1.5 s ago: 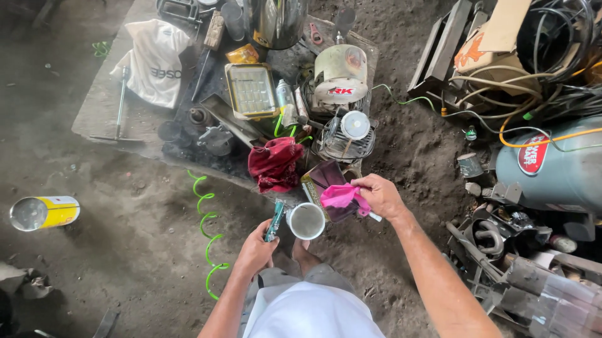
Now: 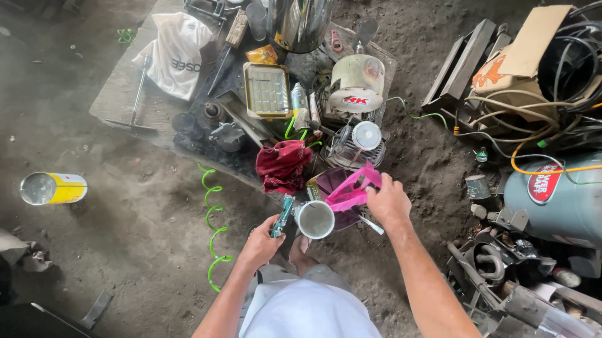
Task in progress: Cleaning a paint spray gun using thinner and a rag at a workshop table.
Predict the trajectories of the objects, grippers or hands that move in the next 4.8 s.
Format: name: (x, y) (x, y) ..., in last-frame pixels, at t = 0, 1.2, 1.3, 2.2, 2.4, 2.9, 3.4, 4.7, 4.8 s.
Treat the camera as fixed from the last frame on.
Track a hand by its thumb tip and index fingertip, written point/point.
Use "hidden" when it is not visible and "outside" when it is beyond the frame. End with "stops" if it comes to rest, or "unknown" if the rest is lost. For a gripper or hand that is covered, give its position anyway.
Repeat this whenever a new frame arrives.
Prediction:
long metal stirring rod: (368, 222) (368, 222) (368, 222) (379, 228) (398, 237) (463, 274) (426, 278) (399, 279) (398, 283)
right hand: (368, 188)/(382, 173) (395, 207)/(421, 192) (391, 206)/(422, 186) (393, 236)/(393, 235) (439, 251)/(437, 251) (556, 323)/(542, 320) (521, 313)/(501, 315) (439, 309)/(445, 302) (434, 312)/(442, 304)

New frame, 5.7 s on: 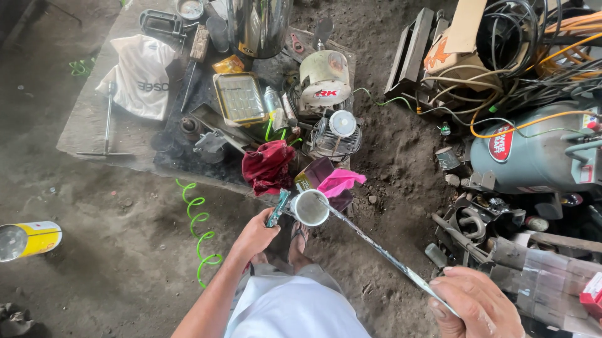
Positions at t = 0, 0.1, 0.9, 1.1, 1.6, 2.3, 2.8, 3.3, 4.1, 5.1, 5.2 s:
teal paint spray gun with metal cup: (288, 207) (288, 208) (288, 206) (289, 206) (287, 206) (283, 207) (291, 201) (293, 197) (259, 193) (239, 191) (240, 191)
long metal stirring rod: (388, 255) (391, 258) (395, 257) (399, 260) (419, 235) (372, 203) (373, 179) (373, 179) hidden hidden hidden
round white spray cup lid: (342, 123) (342, 123) (342, 123) (342, 123) (342, 123) (342, 123) (342, 123) (347, 105) (240, 186) (190, 200) (189, 201)
left hand: (278, 228)/(280, 211) (278, 227)/(280, 211) (278, 225)/(280, 210) (279, 225)/(280, 210) (278, 224)/(279, 210) (278, 226)/(276, 212) (292, 221)/(287, 205) (296, 215)/(286, 200) (261, 216)/(254, 198) (239, 217)/(235, 203) (239, 218)/(235, 203)
right hand: (432, 289)/(441, 282) (433, 291)/(444, 286) (446, 304)/(455, 295) (448, 305)/(458, 294) (456, 271)/(466, 264) (389, 201)/(389, 200) (378, 150)/(398, 131) (339, 124)/(348, 92) (284, 199)/(242, 171) (258, 199)/(216, 175) (258, 199)/(216, 178)

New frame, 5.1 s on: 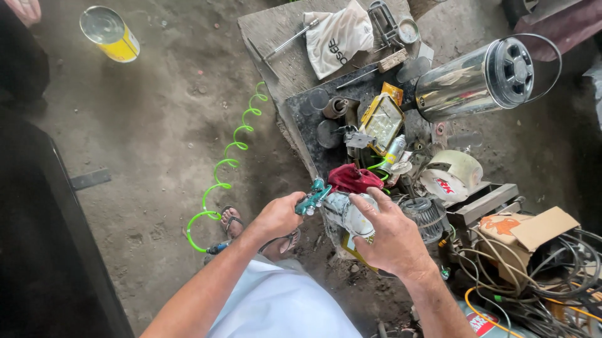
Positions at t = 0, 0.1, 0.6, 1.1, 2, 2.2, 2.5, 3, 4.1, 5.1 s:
teal paint spray gun with metal cup: (322, 199) (321, 199) (322, 198) (323, 199) (324, 201) (325, 201) (324, 201) (327, 200) (276, 151) (219, 47)
round white spray cup lid: (362, 216) (361, 215) (360, 214) (360, 212) (361, 216) (360, 215) (362, 214) (361, 213) (302, 147) (252, 22)
left hand: (301, 216)/(306, 201) (300, 216)/(306, 201) (298, 214)/(305, 198) (301, 216)/(306, 194) (300, 218)/(309, 201) (300, 217)/(309, 202) (301, 216)/(309, 201) (306, 217)/(313, 200) (260, 177)/(265, 159) (217, 76)/(214, 72)
right hand: (358, 241)/(353, 192) (358, 241)/(351, 194) (356, 239)/(351, 193) (350, 233)/(360, 183) (360, 240)/(347, 206) (358, 241)/(346, 206) (354, 238)/(350, 198) (343, 235)/(352, 197) (286, 167)/(293, 130) (311, 152)/(318, 153)

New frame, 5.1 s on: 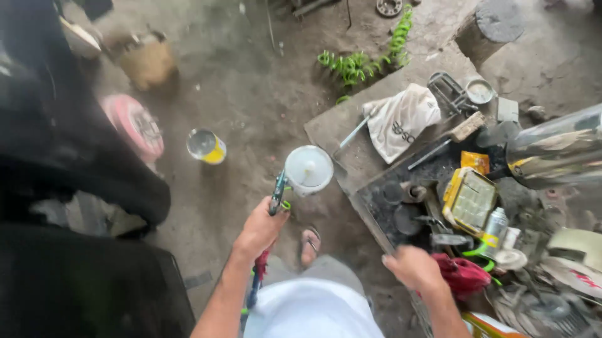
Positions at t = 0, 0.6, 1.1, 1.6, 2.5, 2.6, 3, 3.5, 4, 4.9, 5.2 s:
teal paint spray gun with metal cup: (284, 190) (283, 135) (291, 124) (297, 125) (310, 119) (314, 122) (355, 124) (336, 139) (305, 159) (336, 194) (357, 217)
round white spray cup lid: (309, 168) (278, 85) (296, 68) (312, 53) (354, 50) (355, 50) (392, 33) (377, 63) (346, 112) (369, 183) (392, 211)
dark red rag: (461, 275) (471, 266) (477, 274) (492, 243) (378, 76) (383, 73) (424, 73) (404, 126) (404, 137) (425, 277) (486, 276)
left hand: (288, 215)/(284, 210) (296, 158)/(301, 156) (305, 146)/(300, 155) (319, 146)/(308, 148) (329, 159)/(318, 142) (336, 160)/(324, 143) (384, 175)/(366, 149) (360, 170)/(345, 150) (322, 185)/(310, 175) (338, 223)/(334, 211) (355, 245)/(351, 230)
right hand: (389, 256)/(395, 252) (445, 254)/(463, 263) (478, 282)/(482, 277) (562, 278)/(559, 257) (395, 90)/(404, 55) (386, 87)/(405, 59) (445, 68)/(415, 55) (431, 83)/(419, 68) (448, 85)/(434, 81) (454, 280)/(460, 272) (538, 270)/(558, 268)

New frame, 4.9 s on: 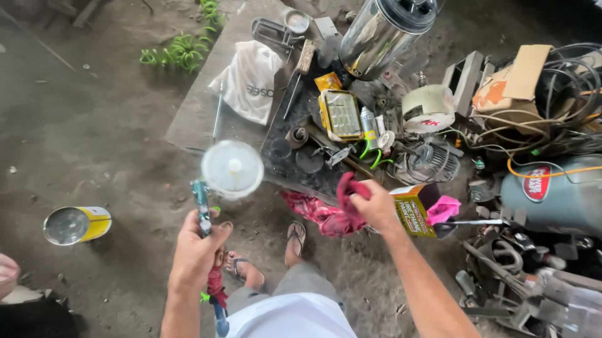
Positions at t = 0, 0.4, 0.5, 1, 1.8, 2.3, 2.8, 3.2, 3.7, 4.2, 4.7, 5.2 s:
teal paint spray gun with metal cup: (207, 200) (242, 206) (252, 207) (260, 203) (244, 199) (227, 209) (208, 218) (217, 207) (220, 203) (218, 204) (215, 203) (212, 203)
round white spray cup lid: (232, 169) (269, 180) (284, 180) (296, 168) (283, 158) (270, 168) (252, 181) (260, 163) (250, 176) (242, 174) (244, 175) (247, 163)
dark red rag: (334, 208) (371, 178) (364, 187) (317, 207) stops
left hand: (226, 226)/(216, 216) (256, 233)/(246, 220) (265, 230)/(254, 217) (274, 221)/(260, 197) (261, 230)/(250, 206) (249, 237)/(222, 204) (229, 246)/(219, 225) (224, 242)/(212, 225) (229, 242)/(214, 224) (227, 245)/(210, 224) (223, 244)/(212, 228) (218, 244)/(204, 224)
right hand: (351, 199)/(353, 188) (395, 153)/(406, 142) (385, 178)/(404, 158) (259, 193)/(281, 141) (255, 185)/(245, 149) (249, 203)/(221, 171) (250, 222)/(205, 198) (223, 223)/(168, 151) (255, 212)/(198, 163) (269, 209)/(200, 187) (272, 195)/(212, 203) (272, 193)/(221, 128)

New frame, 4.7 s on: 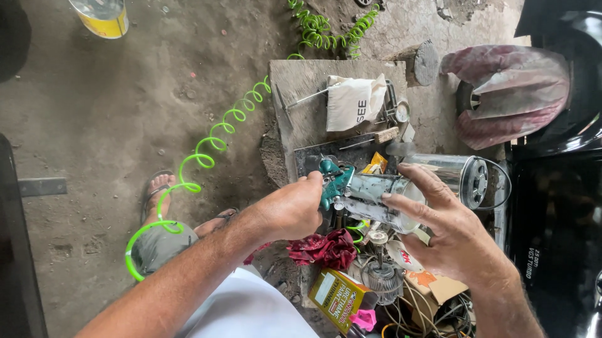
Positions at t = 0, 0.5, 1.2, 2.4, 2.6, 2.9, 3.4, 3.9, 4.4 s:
teal paint spray gun with metal cup: (341, 186) (342, 185) (341, 186) (345, 161) (344, 158) (350, 145) (359, 119) (370, 118) (389, 133)
round white spray cup lid: (410, 207) (414, 202) (411, 204) (421, 175) (421, 167) (423, 156) (450, 94) (488, 88) (452, 109)
left hand: (311, 214)/(311, 194) (310, 211)/(313, 186) (309, 212)/(312, 187) (318, 192)/(317, 160) (317, 187)/(316, 157) (324, 172)/(324, 143) (343, 148)/(330, 146) (362, 147)/(347, 155) (368, 149)/(343, 106)
right hand: (407, 237)/(387, 200) (397, 232)/(425, 165) (394, 232)/(414, 164) (388, 182)/(424, 136) (388, 165)/(425, 130) (393, 154)/(438, 113) (528, 101)/(499, 63) (570, 111)/(559, 55) (434, 125)/(473, 87)

